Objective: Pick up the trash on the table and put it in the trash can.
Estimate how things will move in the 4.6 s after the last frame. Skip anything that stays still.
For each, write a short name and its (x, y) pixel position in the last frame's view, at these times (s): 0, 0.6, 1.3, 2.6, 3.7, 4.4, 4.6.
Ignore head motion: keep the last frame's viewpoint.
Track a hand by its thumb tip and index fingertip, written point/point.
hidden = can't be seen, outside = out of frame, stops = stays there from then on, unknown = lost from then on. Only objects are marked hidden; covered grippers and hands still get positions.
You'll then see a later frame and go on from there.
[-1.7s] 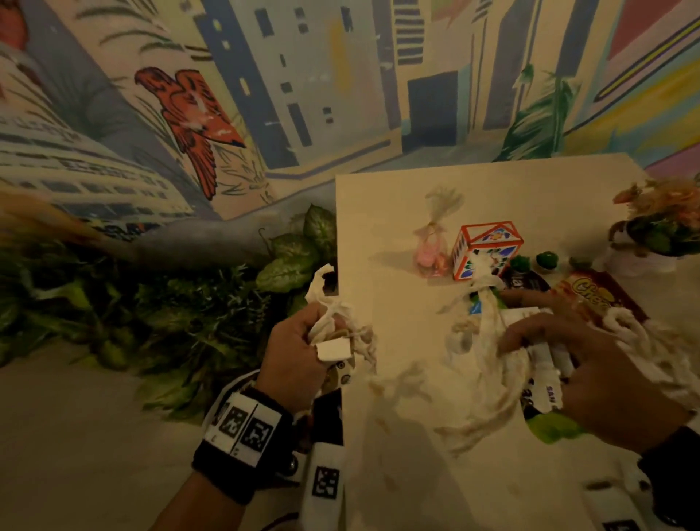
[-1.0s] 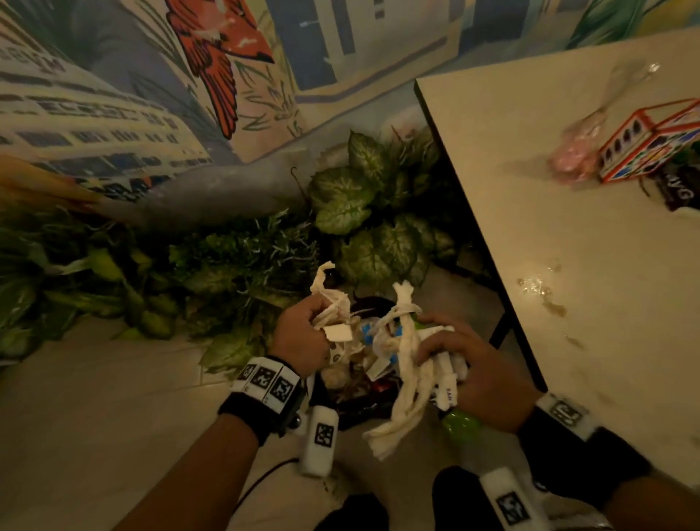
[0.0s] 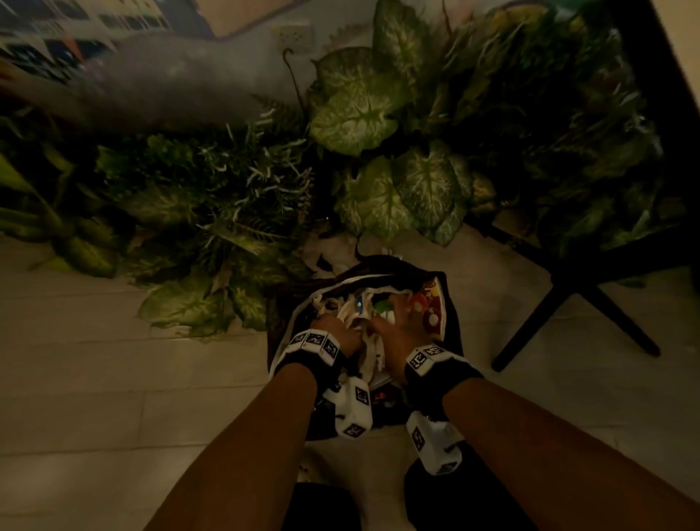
crumpled tissue wad with small white tag: (341, 310) (339, 325) hidden hidden hidden hidden hidden
bunch of twisted tissues with green and white wrappers: (374, 328) (407, 338) stops
left hand: (361, 333)/(340, 335) (340, 369)/(324, 353) (606, 363)/(611, 355) outside unknown
right hand: (372, 355)/(364, 321) (433, 427)/(406, 376) unknown

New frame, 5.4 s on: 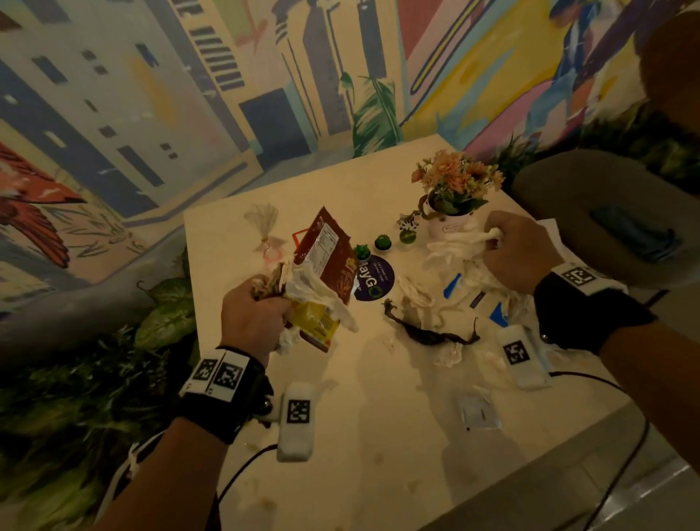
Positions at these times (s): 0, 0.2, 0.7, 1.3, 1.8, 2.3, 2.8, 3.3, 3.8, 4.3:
red and yellow snack wrapper bunched with tissue: (317, 279) (291, 288) (120, 369) (86, 475) (156, 469) (160, 464) (142, 469) stops
bunch of tissues with blue and white wrapper: (470, 274) (448, 294) (300, 346) (154, 465) (202, 462) (189, 455) (196, 462) (196, 462) (196, 462) hidden
left hand: (291, 309)/(286, 304) (260, 323)/(257, 315) (86, 409)/(98, 391) (55, 499)/(62, 485) (132, 488)/(138, 489) (154, 476)/(144, 484) (118, 494)/(112, 477) (72, 495)/(74, 492) (86, 462)/(88, 461) (267, 377)/(273, 372)
right hand: (491, 246)/(485, 240) (469, 262)/(465, 261) (291, 323)/(280, 320) (147, 444)/(135, 451) (190, 460)/(195, 441) (161, 473)/(177, 435) (155, 495)/(174, 448) (97, 523)/(111, 501) (201, 486)/(201, 470) (448, 379)/(442, 370)

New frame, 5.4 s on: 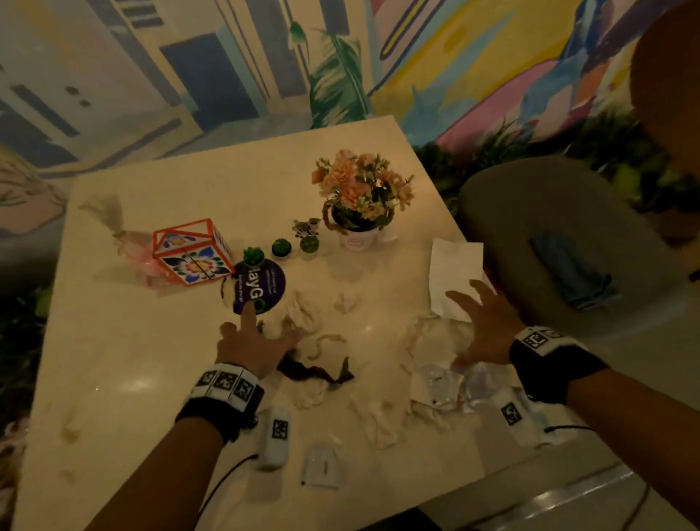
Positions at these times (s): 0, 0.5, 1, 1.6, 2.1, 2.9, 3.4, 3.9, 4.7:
dark peel strip: (312, 372) (312, 372) (353, 365) (370, 332) (417, 291) (403, 291) (288, 308) (160, 381) outside
flat white napkin: (456, 278) (456, 278) (456, 278) (456, 278) (456, 278) (407, 270) (282, 290) (122, 383) outside
small silver sachet with tissue scrap: (435, 383) (428, 364) (421, 346) (422, 359) (467, 359) (451, 374) (461, 288) (330, 354) outside
left hand: (303, 327)/(249, 302) (368, 311)/(348, 291) (327, 312)/(332, 311) (368, 339)/(369, 320) (423, 290)/(390, 262) (407, 285)/(390, 277) (300, 313)/(292, 282) (159, 397)/(155, 372) outside
right hand: (452, 369)/(450, 290) (462, 399)/(423, 307) (430, 353)/(427, 337) (427, 371)/(432, 355) (463, 375)/(480, 356) (463, 380)/(467, 370) (467, 295)/(478, 288) (333, 365)/(338, 358) outside

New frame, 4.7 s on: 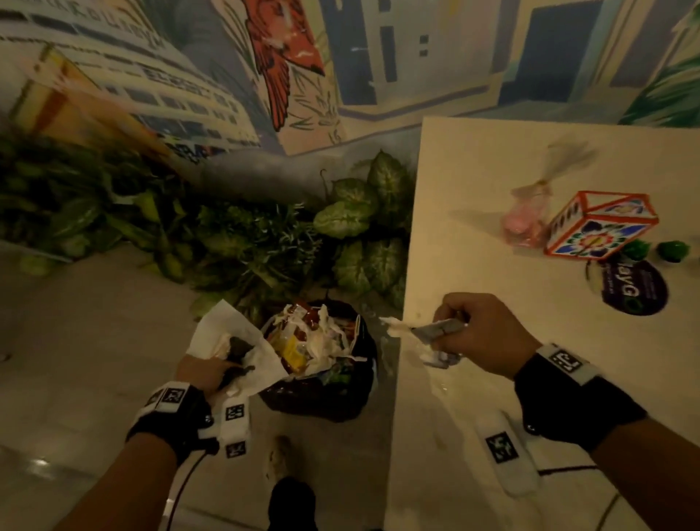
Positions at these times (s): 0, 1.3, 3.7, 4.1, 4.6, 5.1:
flat white napkin: (235, 350) (282, 323) hidden hidden hidden hidden
small silver sachet with tissue scrap: (432, 334) (329, 346) hidden hidden hidden hidden
left hand: (254, 364)/(235, 363) (293, 345)/(286, 337) unknown
right hand: (439, 343)/(446, 338) (323, 359)/(324, 358) unknown

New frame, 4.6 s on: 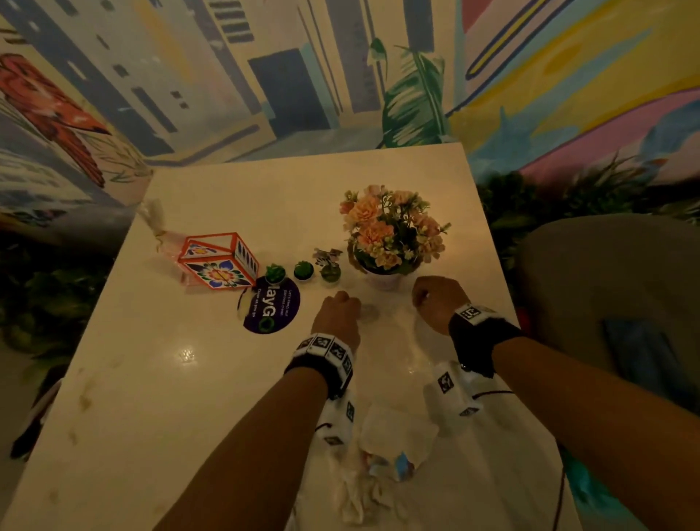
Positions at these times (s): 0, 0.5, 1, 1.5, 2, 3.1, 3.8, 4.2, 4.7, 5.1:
blue and white wrapper with tissue: (396, 445) (396, 445) (375, 445) (371, 436) (415, 410) (384, 517) (390, 495) (377, 468) (450, 474) (487, 478)
small clear plastic packet: (278, 519) (278, 519) (278, 519) (303, 496) (311, 422) (314, 438) (318, 420) (328, 422) (325, 438) (317, 439)
small white paper scrap: (421, 298) (436, 407) hidden hidden hidden hidden hidden hidden hidden hidden
left hand: (350, 321)/(356, 314) (308, 376)/(315, 379) (308, 489)/(311, 435) (297, 511)/(310, 485) (307, 419)/(318, 416) (312, 441)/(313, 444) (320, 427)/(322, 403) (327, 423)/(325, 425) (329, 434)/(324, 448) (319, 437)/(318, 449)
right hand: (424, 305)/(415, 306) (428, 415)/(420, 407) outside/(376, 421) (352, 471)/(348, 439) (394, 436)/(389, 418) outside/(371, 486) (384, 498)/(387, 480) (362, 461)/(366, 444) (434, 466)/(452, 481) (482, 482)/(495, 489)

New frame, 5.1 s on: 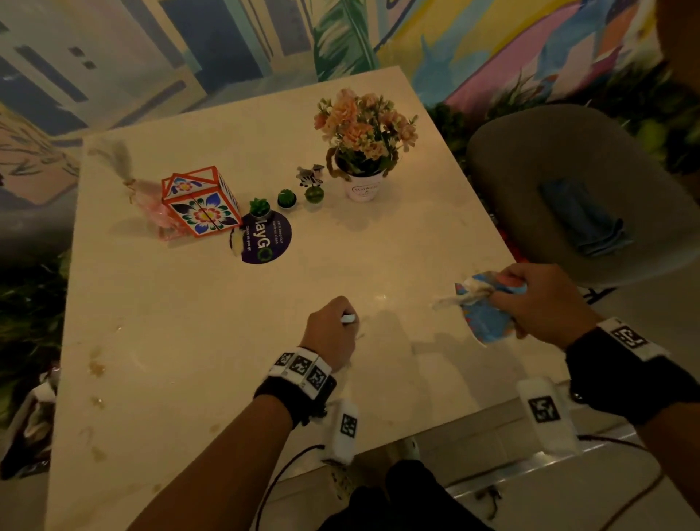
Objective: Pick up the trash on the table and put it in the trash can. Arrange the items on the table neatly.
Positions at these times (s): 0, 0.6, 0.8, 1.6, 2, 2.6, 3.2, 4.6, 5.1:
blue and white wrapper with tissue: (487, 307) (424, 243) (347, 287) (46, 356) outside outside (50, 398) (64, 397) (64, 397)
small clear plastic packet: (348, 319) (202, 354) (112, 393) outside outside outside hidden hidden hidden
left hand: (349, 317)/(351, 326) (218, 350)/(215, 355) (135, 384)/(129, 385) outside outside outside (33, 424)/(42, 411) unknown
right hand: (488, 294)/(499, 296) (427, 229)/(432, 228) (356, 275)/(359, 278) (65, 334)/(76, 335) outside outside (56, 416)/(62, 373) unknown

